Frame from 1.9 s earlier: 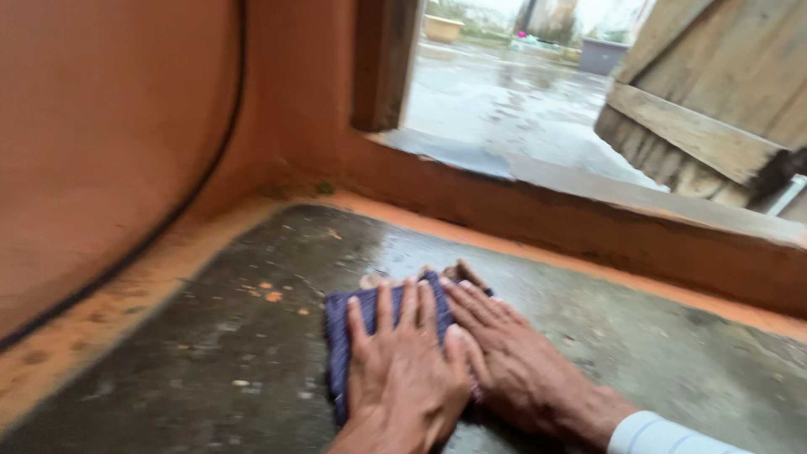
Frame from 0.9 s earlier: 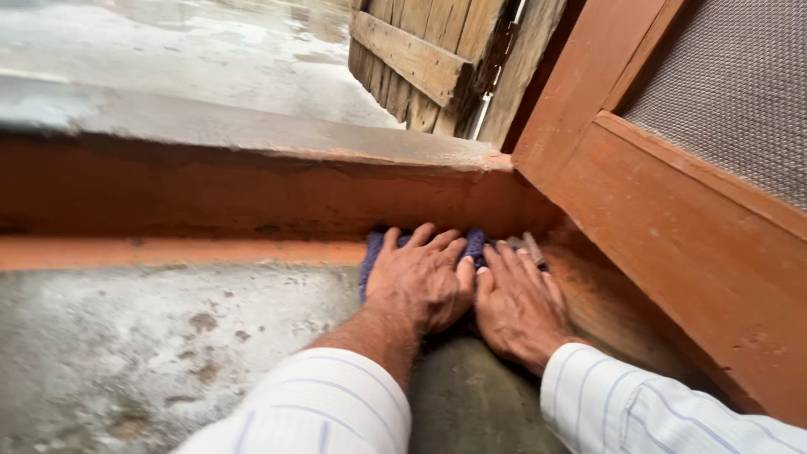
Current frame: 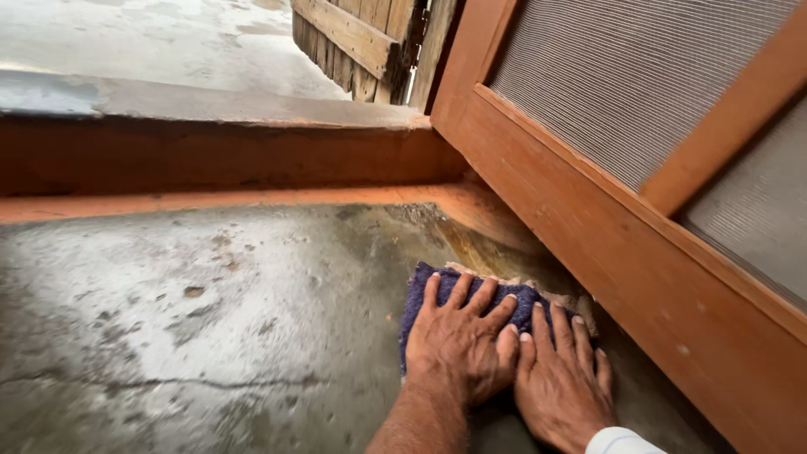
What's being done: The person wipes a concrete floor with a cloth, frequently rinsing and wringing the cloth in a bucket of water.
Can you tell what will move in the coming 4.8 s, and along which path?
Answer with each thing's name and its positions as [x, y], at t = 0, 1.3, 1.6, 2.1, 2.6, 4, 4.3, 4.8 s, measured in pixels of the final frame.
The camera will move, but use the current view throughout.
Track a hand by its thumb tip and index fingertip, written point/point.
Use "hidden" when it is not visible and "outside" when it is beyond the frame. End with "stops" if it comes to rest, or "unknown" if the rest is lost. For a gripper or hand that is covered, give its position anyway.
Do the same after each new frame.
purple, white and maroon striped cloth: [498, 315] hidden outside outside hidden outside outside outside
right hand: [524, 343]/[541, 306] outside outside outside unknown

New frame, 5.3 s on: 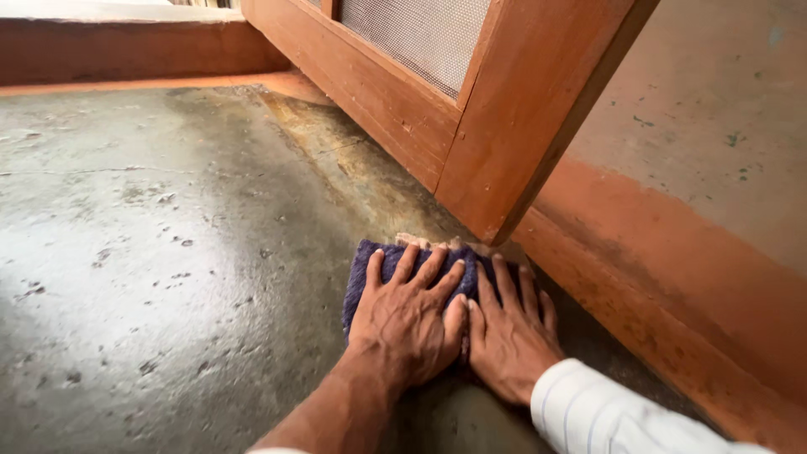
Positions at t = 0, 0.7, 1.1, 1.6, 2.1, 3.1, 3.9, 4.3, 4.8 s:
purple, white and maroon striped cloth: [441, 284] [484, 388] outside outside outside outside outside outside outside
left hand: [460, 306]/[458, 259] [514, 436]/[502, 359] outside outside outside outside outside/[636, 447] outside/[383, 414] outside/[131, 408]
right hand: [473, 308]/[485, 260] [523, 428]/[533, 358] outside outside outside outside outside/[714, 444] outside/[433, 402] outside/[252, 384]

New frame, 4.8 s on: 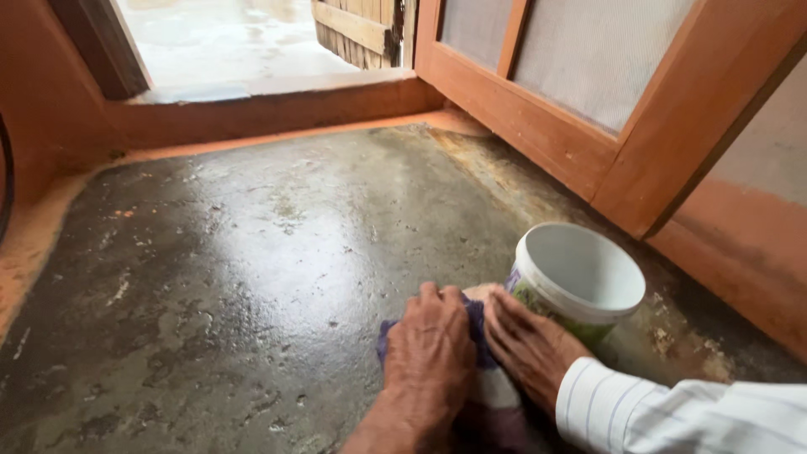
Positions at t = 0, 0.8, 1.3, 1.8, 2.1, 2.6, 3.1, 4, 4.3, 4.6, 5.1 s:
purple, white and maroon striped cloth: [473, 347] [515, 233] [685, 226] [684, 275] [710, 283] [738, 340] [718, 296] hidden hidden hidden [554, 306]
white plastic bucket with green label: [571, 290] [572, 299] [585, 344] stops
left hand: [458, 330]/[453, 308] [489, 190]/[480, 173] [678, 225]/[650, 181] [670, 248]/[639, 218] [687, 286]/[669, 257] [743, 379]/[688, 317] [683, 281]/[656, 254] [566, 255]/[548, 248] [551, 265]/[538, 247] [561, 262]/[539, 248] [538, 247]/[521, 220]
right hand: [513, 364]/[485, 317] [495, 389]/[472, 356] [672, 316]/[705, 189] [658, 294]/[685, 257] [689, 294]/[703, 247] [704, 352]/[680, 308] [746, 260]/[720, 248] [537, 281]/[532, 276] [511, 312]/[506, 314] [522, 328]/[509, 316] [562, 305]/[535, 283]

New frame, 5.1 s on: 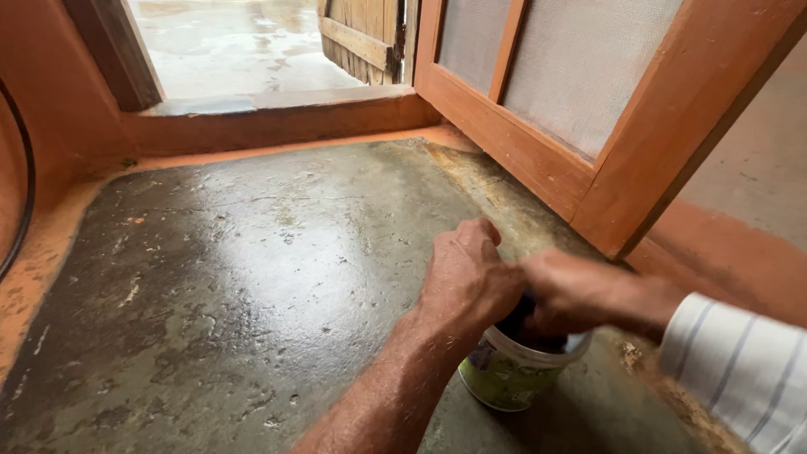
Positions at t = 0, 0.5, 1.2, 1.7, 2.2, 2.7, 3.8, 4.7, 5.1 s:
purple, white and maroon striped cloth: [527, 322] [555, 304] [600, 275] [576, 283] [562, 282] [549, 264] [545, 243] [535, 285] [531, 257]
left hand: [508, 270]/[496, 243] [518, 271]/[505, 251] [588, 260]/[584, 268] [593, 272]/[601, 283] [579, 271]/[587, 283] [562, 268]/[574, 281] [555, 253]/[570, 270] [536, 255]/[558, 274] [535, 254]/[560, 273]
right hand: [533, 321]/[512, 299] [532, 315]/[509, 306] [602, 286]/[569, 249] [575, 265]/[549, 230] [537, 251]/[534, 265] [520, 244]/[524, 268] [526, 206]/[541, 251] [530, 266]/[515, 261] [520, 220]/[521, 260]

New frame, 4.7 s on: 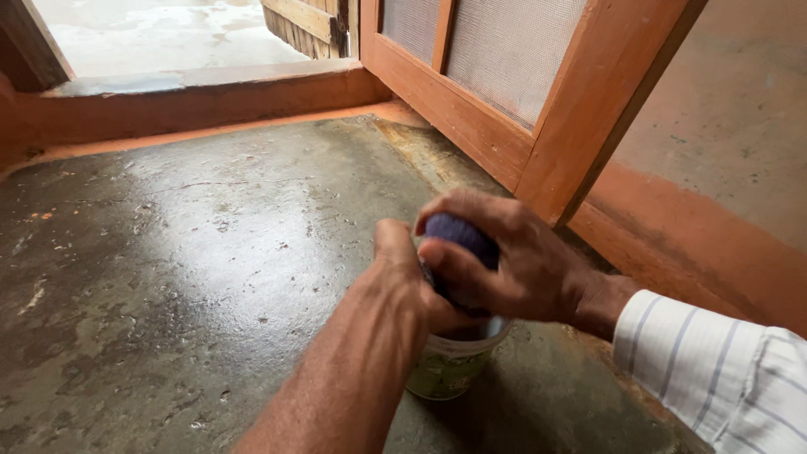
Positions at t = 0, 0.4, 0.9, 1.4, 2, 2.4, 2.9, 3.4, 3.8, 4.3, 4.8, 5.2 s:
purple, white and maroon striped cloth: [459, 259] [455, 229] [452, 229] [467, 236] [464, 216] [460, 226] [478, 228] [479, 224] [457, 189] [471, 204] [486, 250] [458, 234]
left hand: [466, 227]/[490, 246] [465, 227]/[492, 245] [466, 225]/[495, 246] [471, 215]/[506, 239] [456, 216]/[496, 238] [441, 225]/[481, 246] [430, 218]/[458, 253] [460, 186]/[505, 218] [434, 193]/[477, 222] [425, 198]/[464, 247] [435, 205]/[448, 259] [403, 204]/[429, 249]
right hand: [435, 238]/[430, 235] [430, 189]/[438, 233] [441, 184]/[451, 236] [461, 168]/[450, 200] [450, 165]/[451, 209] [473, 173]/[474, 232] [495, 188]/[479, 222] [454, 185]/[437, 185] [446, 131]/[448, 184] [479, 177]/[472, 196] [499, 189]/[468, 216] [481, 285]/[478, 245]

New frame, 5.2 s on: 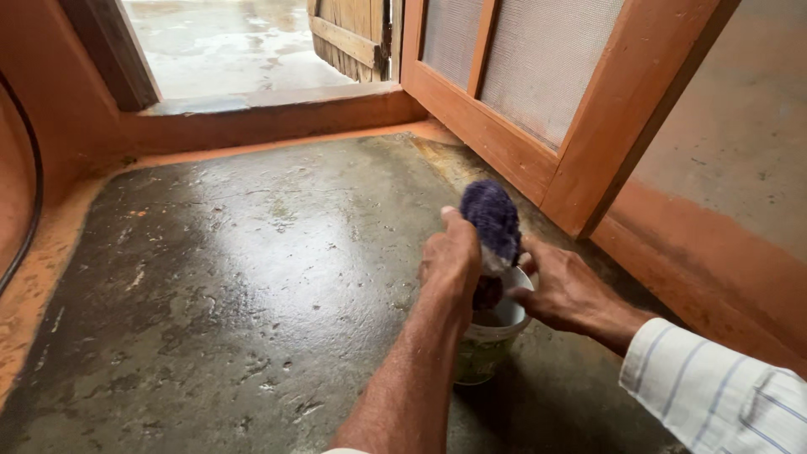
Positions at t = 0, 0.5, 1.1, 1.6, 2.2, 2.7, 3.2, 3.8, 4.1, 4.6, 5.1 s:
purple, white and maroon striped cloth: [489, 240] [527, 261] [688, 334] outside outside outside outside [358, 287] [329, 270] [240, 241] [219, 284]
white plastic bucket with green label: [488, 328] [567, 339] [742, 384] outside outside outside outside hidden hidden hidden hidden
left hand: [444, 212]/[464, 252] [500, 239]/[541, 255] [656, 294]/[694, 325] [806, 384]/outside outside outside [773, 432]/[762, 422] [348, 255]/[335, 267] [307, 249]/[291, 264] [230, 255]/[196, 250] [164, 220]/[172, 228]
right hand: [509, 284]/[506, 251] [612, 301]/[591, 266] [787, 354]/[741, 317] outside outside outside outside/[772, 425] [372, 268]/[381, 249] [323, 246]/[334, 218] [258, 235]/[275, 214] [184, 250]/[206, 220]

